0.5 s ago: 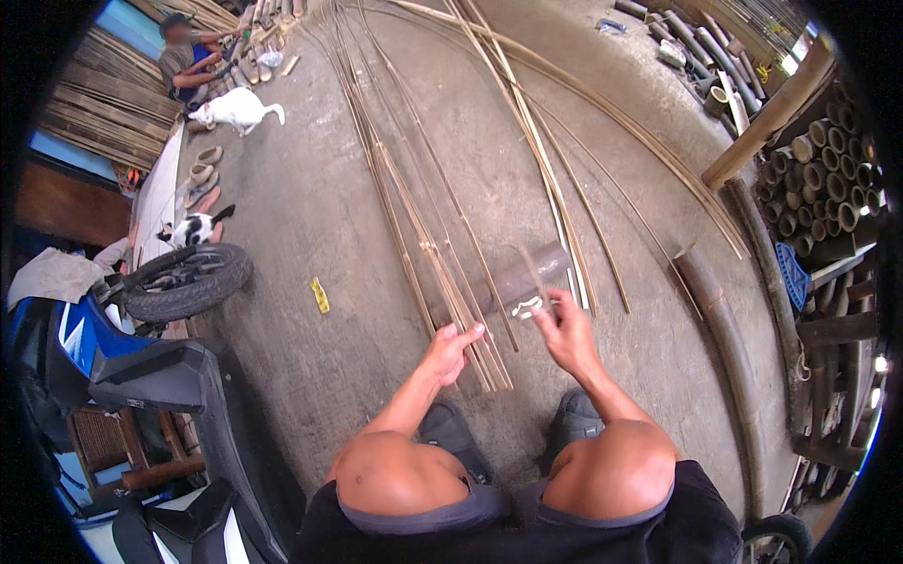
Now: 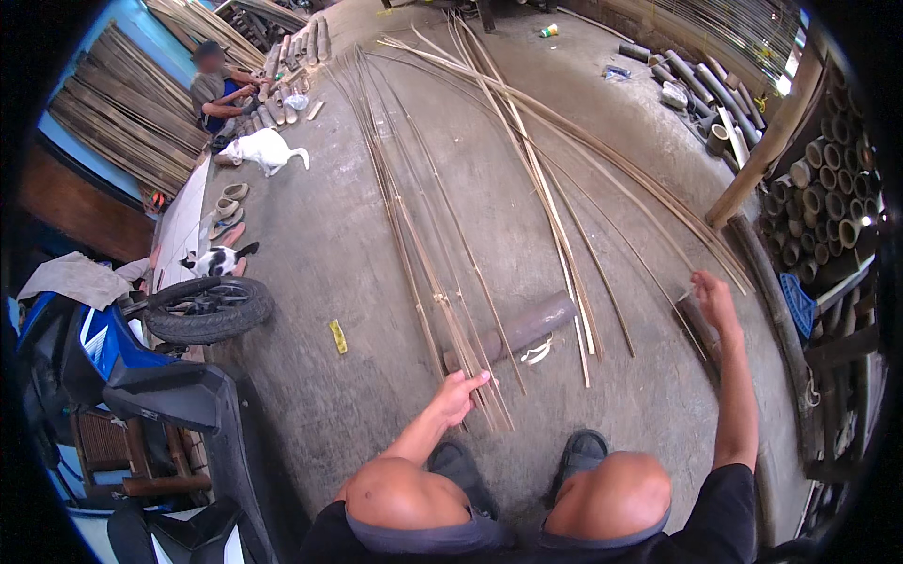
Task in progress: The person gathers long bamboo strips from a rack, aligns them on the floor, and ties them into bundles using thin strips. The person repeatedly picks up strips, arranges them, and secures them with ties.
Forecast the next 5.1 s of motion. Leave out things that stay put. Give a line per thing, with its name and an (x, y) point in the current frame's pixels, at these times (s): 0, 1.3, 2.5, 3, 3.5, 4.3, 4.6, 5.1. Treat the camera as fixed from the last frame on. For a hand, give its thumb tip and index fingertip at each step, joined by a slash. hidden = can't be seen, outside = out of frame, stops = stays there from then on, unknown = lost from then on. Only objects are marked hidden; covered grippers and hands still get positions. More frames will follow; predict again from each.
bundle of long bamboo strips: (427, 268) (431, 242) (419, 251) (431, 262) (417, 258) (393, 261) (394, 249) (391, 251)
few pale bamboo strips: hidden (451, 268) (527, 177) (541, 192) stops
long pale bamboo strip: hidden hidden hidden (443, 286) (458, 260) (506, 188) (612, 125) (620, 144)
right hand: (697, 281)/(695, 279) (502, 341)/(507, 313) (577, 314)/(575, 305) (486, 363)/(487, 367) (494, 343)/(499, 332) (610, 334)/(610, 340) (701, 258)/(704, 262) (733, 251)/(734, 247)

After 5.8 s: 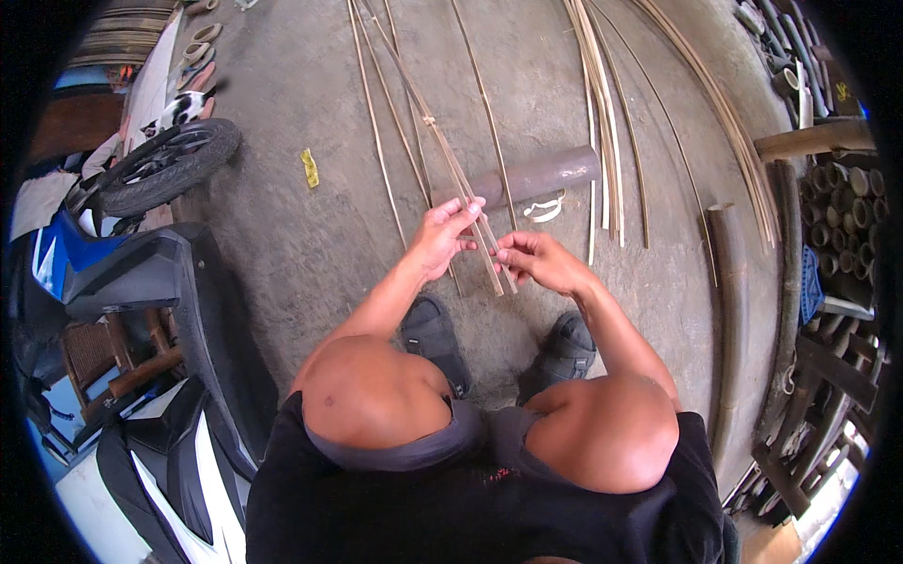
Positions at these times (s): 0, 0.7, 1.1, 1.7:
bundle of long bamboo strips: (427, 124) (405, 152) (403, 144) (399, 143)
thin long bamboo strip: (435, 130) (486, 116) (476, 129) (452, 133)
left hand: (474, 206)/(482, 205) (428, 196)/(431, 200) (443, 228)/(429, 227) (444, 227)/(439, 229)
right hand: (501, 252)/(496, 256) (529, 221)/(525, 231) (519, 238)/(523, 243) (493, 263)/(495, 271)

